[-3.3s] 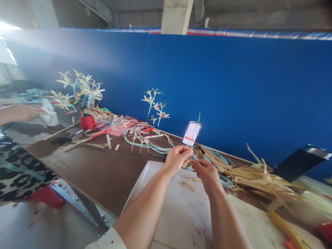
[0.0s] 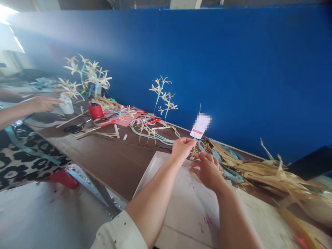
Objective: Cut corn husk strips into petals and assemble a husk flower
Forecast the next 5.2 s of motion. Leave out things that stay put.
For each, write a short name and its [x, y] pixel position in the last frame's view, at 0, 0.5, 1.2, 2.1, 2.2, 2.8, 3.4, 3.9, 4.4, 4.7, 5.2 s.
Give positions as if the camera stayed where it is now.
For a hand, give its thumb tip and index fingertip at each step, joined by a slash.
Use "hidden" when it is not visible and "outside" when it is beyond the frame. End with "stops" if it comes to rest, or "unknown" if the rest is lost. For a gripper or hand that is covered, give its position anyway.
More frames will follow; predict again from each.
thin twisted corn husk strip: [198, 125] [196, 124] [197, 126] [202, 129] [203, 129] [193, 119] [203, 126] [211, 132] [222, 140] [219, 139] [219, 137]
left hand: [197, 141]/[195, 144] [196, 140]/[195, 142] [198, 141]/[196, 144] [203, 143]/[200, 147] [204, 143]/[201, 147] [199, 136]/[198, 139] [204, 142]/[204, 143] [209, 148]/[206, 144] [211, 158]/[208, 154] [209, 154]/[206, 156] [210, 155]/[207, 157]
right hand: [195, 168]/[192, 170] [202, 157]/[200, 158] [215, 152]/[218, 147] [201, 153]/[198, 154] [202, 153]/[199, 155] [209, 152]/[207, 156] [214, 153]/[216, 148] [211, 149]/[207, 147] [216, 148]/[213, 150] [212, 150]/[210, 147] [214, 149]/[211, 147]

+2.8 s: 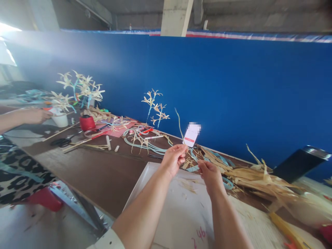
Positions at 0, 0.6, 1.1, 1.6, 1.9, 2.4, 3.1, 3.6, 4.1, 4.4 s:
thin twisted corn husk strip: [180, 129] [191, 135] [198, 140] [208, 147] [206, 147] [206, 145] [208, 150] stops
left hand: [186, 145]/[186, 148] [192, 151]/[192, 151] [197, 156]/[195, 152] [200, 166]/[198, 162] [198, 163]/[196, 164] [198, 163]/[196, 165] stops
right hand: [198, 160]/[197, 164] [204, 160]/[206, 156] [199, 157]/[196, 155] [203, 156]/[202, 158] [201, 158]/[199, 155] [202, 157]/[199, 155] [204, 157]/[201, 154] [204, 158]/[201, 158] [211, 157]/[208, 156] [206, 157]/[203, 155]

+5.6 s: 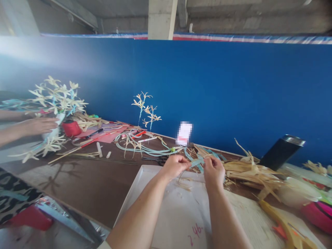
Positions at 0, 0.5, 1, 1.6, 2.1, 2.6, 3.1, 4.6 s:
thin twisted corn husk strip: [199, 157] [200, 150] [203, 153] [193, 153] [188, 146] [197, 145] [199, 149] [196, 146]
left hand: [191, 164]/[190, 165] [190, 163]/[188, 166] [191, 166]/[189, 169] [185, 166]/[185, 168] [182, 158]/[182, 161] [188, 160]/[187, 162] [190, 161]/[188, 163] [188, 157]/[188, 161]
right hand: [206, 158]/[205, 158] [218, 158]/[219, 162] [210, 153]/[207, 153] [236, 159]/[235, 164] [216, 158]/[223, 156] [190, 157]/[188, 155] [194, 156]/[192, 153] [189, 157]/[189, 156]

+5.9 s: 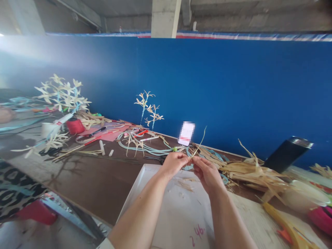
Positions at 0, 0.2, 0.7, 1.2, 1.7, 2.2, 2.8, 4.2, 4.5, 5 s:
thin twisted corn husk strip: [199, 146] [201, 147] [197, 157] [199, 158] [209, 155] [213, 155] [198, 150] stops
left hand: [191, 158]/[191, 163] [191, 158]/[191, 163] [196, 167]/[197, 164] [198, 170]/[198, 166] [193, 169]/[194, 166] [189, 162]/[188, 159] [191, 158]/[189, 162] [193, 160]/[190, 163] stops
right hand: [195, 157]/[193, 160] [195, 156]/[194, 161] [198, 157]/[201, 162] [202, 155]/[203, 161] [209, 155]/[209, 159] [206, 156]/[206, 157] [193, 158]/[192, 156] [194, 158]/[192, 160] stops

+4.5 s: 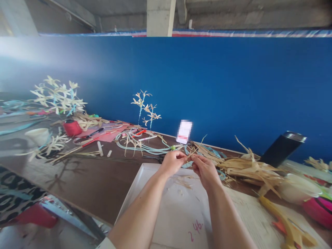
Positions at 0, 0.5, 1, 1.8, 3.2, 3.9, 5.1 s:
thin twisted corn husk strip: [197, 148] [198, 148] [194, 144] [197, 142] [159, 127] [165, 127] [176, 130]
black-handled scissors: [156, 158] [156, 158] [156, 158] [156, 158] hidden [176, 146] [179, 159]
left hand: [190, 157]/[188, 160] [191, 158]/[188, 160] [187, 156]/[187, 158] [188, 157]/[187, 158] [161, 142]/[161, 142] [169, 143]/[169, 143] [177, 147]/[177, 145]
right hand: [192, 155]/[190, 157] [192, 155]/[190, 156] [189, 156]/[188, 156] [190, 155]/[188, 155] [163, 158]/[161, 155] [177, 153]/[179, 151] [179, 167]/[178, 158]

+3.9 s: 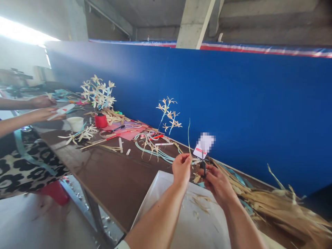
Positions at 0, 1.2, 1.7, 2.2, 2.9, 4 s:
thin twisted corn husk strip: [189, 138] [200, 143] [198, 144] [199, 144] [198, 144] [203, 145]
black-handled scissors: [203, 163] [205, 178] [204, 177] [203, 177] [203, 176] [206, 177]
left hand: [191, 156]/[190, 155] [199, 162]/[199, 160] [199, 163]/[198, 161] [200, 163]/[199, 162] [200, 163]/[198, 162] [201, 168]/[202, 164]
right hand: [200, 170]/[200, 167] [200, 186]/[198, 174] [199, 186]/[198, 175] [199, 186]/[198, 174] [199, 183]/[197, 174] [201, 180]/[199, 175]

